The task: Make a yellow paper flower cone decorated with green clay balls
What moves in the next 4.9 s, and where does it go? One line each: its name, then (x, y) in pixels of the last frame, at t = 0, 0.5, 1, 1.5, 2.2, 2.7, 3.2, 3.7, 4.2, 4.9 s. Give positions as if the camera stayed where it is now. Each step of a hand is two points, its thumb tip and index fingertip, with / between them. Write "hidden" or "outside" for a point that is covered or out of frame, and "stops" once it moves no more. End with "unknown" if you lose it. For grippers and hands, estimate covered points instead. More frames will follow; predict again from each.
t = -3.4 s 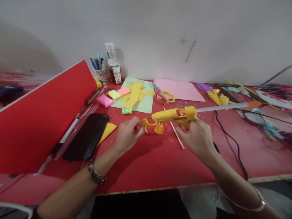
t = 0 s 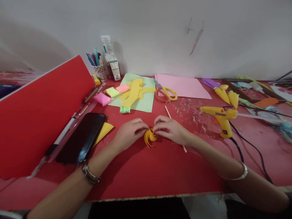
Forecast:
curled yellow paper petal cluster: (148, 137) (148, 137) (149, 137) (150, 137) (149, 136) (150, 136) (151, 136) (151, 137) (151, 135) (152, 132)
left hand: (145, 129)/(148, 131) (145, 129)/(148, 130) (146, 129)/(148, 132) (146, 130)/(147, 132) (146, 132)/(147, 133) (147, 133)/(147, 135) (148, 134)/(146, 138) (147, 134)/(147, 138) (147, 134)/(147, 135) (149, 133)/(145, 138)
right hand: (155, 131)/(152, 135) (154, 132)/(153, 134) (155, 131)/(153, 134) (157, 132)/(158, 133) (155, 137)/(155, 138) (156, 136)/(154, 138) (154, 137)/(155, 140) (155, 136)/(156, 141) (155, 136)/(153, 138) (157, 136)/(155, 137)

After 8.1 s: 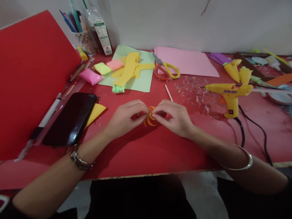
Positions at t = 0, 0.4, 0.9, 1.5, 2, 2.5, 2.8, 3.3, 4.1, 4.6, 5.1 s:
left hand: (147, 114)/(148, 117) (148, 111)/(148, 115) (148, 110)/(150, 114) (151, 118)/(154, 104) (147, 110)/(149, 105) (150, 114)/(150, 114) stops
right hand: (152, 115)/(153, 117) (153, 114)/(153, 116) (154, 112)/(155, 114) (157, 104)/(157, 108) (158, 103)/(159, 108) (156, 116)/(155, 120) (155, 122)/(154, 121) (158, 117)/(156, 119) (164, 110)/(170, 116) (164, 110)/(166, 117) (154, 118)/(155, 117)

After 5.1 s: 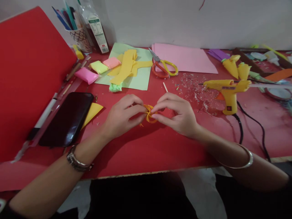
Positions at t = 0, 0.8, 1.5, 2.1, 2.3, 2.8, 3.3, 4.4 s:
left hand: (145, 113)/(147, 113) (144, 109)/(144, 114) (144, 111)/(144, 113) (145, 114)/(143, 116) (145, 114)/(143, 116) (144, 112)/(143, 115) (142, 111)/(145, 113) (141, 118)/(140, 117)
right hand: (151, 116)/(152, 115) (168, 92)/(171, 96) (159, 101)/(157, 107) (150, 113)/(149, 114) (150, 112)/(149, 115) (154, 109)/(149, 106) (174, 88)/(173, 101) (152, 119)/(151, 122)

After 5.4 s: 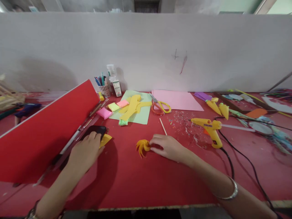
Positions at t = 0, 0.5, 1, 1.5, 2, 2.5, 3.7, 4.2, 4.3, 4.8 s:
yellow hot glue gun: (209, 127) (209, 127) (210, 126) (215, 109) (173, 129) (166, 134) stops
yellow paper cone: (106, 140) (108, 135) (131, 134) (128, 132) (131, 133) (134, 138) (133, 141) (133, 141) (133, 141) (132, 139)
left hand: (100, 142)/(99, 142) (103, 135)/(104, 139) (139, 142)/(139, 137) (137, 136)/(129, 138) (136, 136)/(131, 138) (137, 137)/(135, 142) (136, 137)/(137, 138) (135, 137)/(135, 139) (135, 136)/(135, 138) (132, 134)/(133, 132)
right hand: (150, 149)/(149, 148) (187, 146)/(186, 148) (207, 135)/(215, 137) (202, 119)/(208, 122) (163, 136)/(165, 133) (162, 142)/(163, 143) (165, 146)/(168, 148) (168, 144)/(169, 145) (168, 144)/(170, 145) (169, 142)/(168, 143)

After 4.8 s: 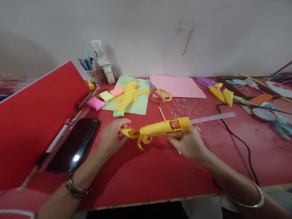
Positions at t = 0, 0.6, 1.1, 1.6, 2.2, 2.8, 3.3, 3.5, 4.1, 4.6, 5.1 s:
yellow hot glue gun: (168, 128) (167, 134) (164, 137) (163, 133) (165, 131) (165, 132) (168, 131) (167, 132) (168, 127) stops
left hand: (129, 128)/(130, 125) (130, 130)/(129, 126) (128, 131)/(129, 128) (128, 133)/(129, 130) (128, 134)/(130, 131) (129, 134)/(131, 131) (133, 132)/(135, 132) (133, 132)/(136, 133) (132, 133)/(129, 139) (133, 133)/(132, 137) (133, 133)/(133, 138)
right hand: (171, 134)/(171, 135) (170, 132)/(171, 132) (166, 134)/(165, 127) (168, 132)/(169, 133) (170, 130)/(171, 134) (169, 131)/(170, 133) (168, 131)/(172, 130) (167, 132)/(171, 130) (167, 132)/(170, 132) (168, 135)/(170, 138) (169, 137)/(170, 140)

